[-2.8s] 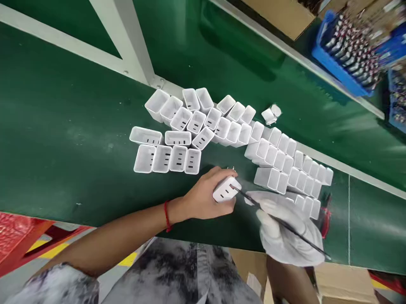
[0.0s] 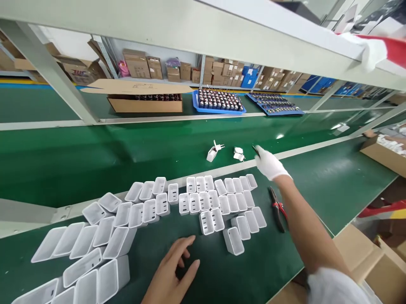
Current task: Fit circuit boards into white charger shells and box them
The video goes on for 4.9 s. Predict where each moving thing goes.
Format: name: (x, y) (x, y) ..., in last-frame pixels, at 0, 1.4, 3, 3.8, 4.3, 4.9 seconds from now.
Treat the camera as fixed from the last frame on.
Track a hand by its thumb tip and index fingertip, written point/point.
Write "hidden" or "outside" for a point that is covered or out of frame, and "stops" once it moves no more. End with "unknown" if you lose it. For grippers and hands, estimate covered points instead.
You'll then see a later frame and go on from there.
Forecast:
circuit board with white plug cap: (239, 155) (244, 211) (204, 257) (206, 252) (201, 246) (201, 235)
white charger shell: (207, 222) (176, 264) (175, 269) (173, 269) (173, 266) (174, 260)
left hand: (196, 255)/(196, 237) (173, 285)/(167, 248) (170, 284)/(168, 249) (169, 285)/(165, 249) (167, 280)/(168, 252) (163, 279)/(167, 254)
right hand: (250, 159)/(250, 151) (221, 246)/(217, 212) (173, 274)/(164, 260) (171, 292)/(148, 276) (178, 287)/(152, 281) (179, 274)/(156, 270)

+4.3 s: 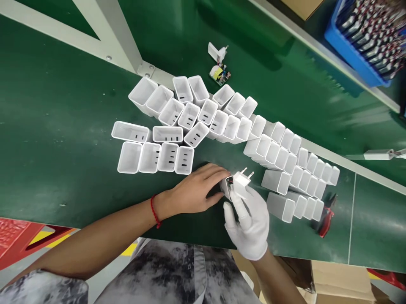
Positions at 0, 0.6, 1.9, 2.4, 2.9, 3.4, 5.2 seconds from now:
circuit board with white plug cap: (233, 184) (233, 179) (235, 185) (238, 188) (252, 180) hidden hidden
white charger shell: (229, 187) (227, 184) (228, 192) (229, 193) (236, 194) (319, 189) (346, 111)
left hand: (223, 192)/(236, 175) (220, 189)/(234, 176) (222, 195)/(235, 179) (222, 195)/(233, 180) (223, 195)/(235, 178) (221, 188)/(231, 175) (230, 185)/(240, 172)
right hand: (229, 203)/(232, 190) (227, 193)/(228, 182) (231, 202)/(236, 187) (236, 200)/(240, 189) (244, 192)/(251, 183) (340, 174)/(301, 166) (324, 106)/(327, 103)

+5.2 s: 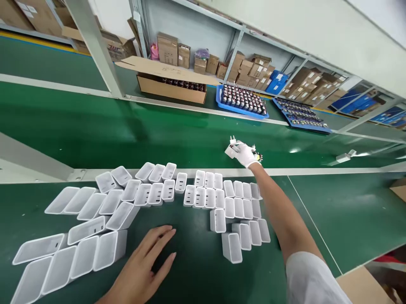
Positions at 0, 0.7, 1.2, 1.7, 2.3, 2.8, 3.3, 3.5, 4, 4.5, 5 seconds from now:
white charger shell: (231, 151) (248, 162) stops
circuit board with white plug cap: (258, 157) (266, 159) (248, 189) (187, 290) (171, 263) (173, 261) (172, 261) (172, 262) (172, 260) (172, 256) hidden
white charger shell: (218, 220) (218, 221) (179, 258) (168, 263) (165, 265) (164, 264) (164, 264) (163, 264) (163, 265) (163, 261) (156, 263)
left hand: (169, 252)/(175, 232) (213, 239)/(219, 232) (179, 278)/(183, 267) (167, 278)/(169, 241) (167, 276)/(167, 235) (167, 276)/(168, 235) (166, 275)/(167, 235) (166, 275)/(167, 233) (167, 276)/(167, 235) (167, 275)/(166, 235) (159, 282)/(159, 238)
right hand: (231, 146)/(233, 143) (262, 161)/(266, 158) unknown

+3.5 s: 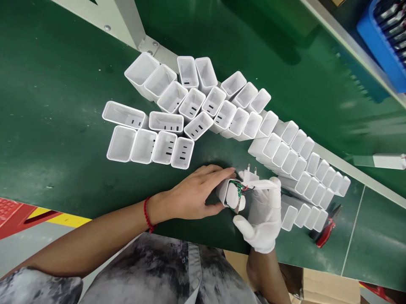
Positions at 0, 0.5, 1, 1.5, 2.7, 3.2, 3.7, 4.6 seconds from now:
white charger shell: (225, 193) (224, 193) (227, 190) (230, 192) (229, 190) (231, 189) (229, 189) (340, 212)
right hand: (236, 215)/(274, 179) (236, 204)/(257, 172) (231, 204)/(244, 172) unknown

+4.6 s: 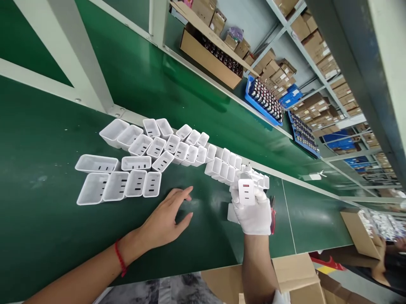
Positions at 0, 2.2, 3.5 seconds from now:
white charger shell: (246, 192) (202, 192) (203, 190)
left hand: (188, 212)/(193, 189) (192, 170)/(205, 179) (194, 168)/(205, 177)

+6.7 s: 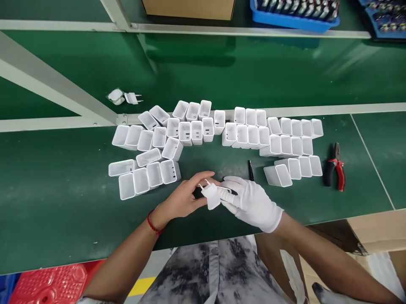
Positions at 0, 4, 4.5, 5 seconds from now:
white charger shell: (219, 194) hidden hidden (319, 78)
circuit board with white plug cap: (117, 96) (254, 197) hidden hidden
right hand: (223, 197)/(210, 187) (282, 235)/(282, 206) (303, 214)/(304, 211) unknown

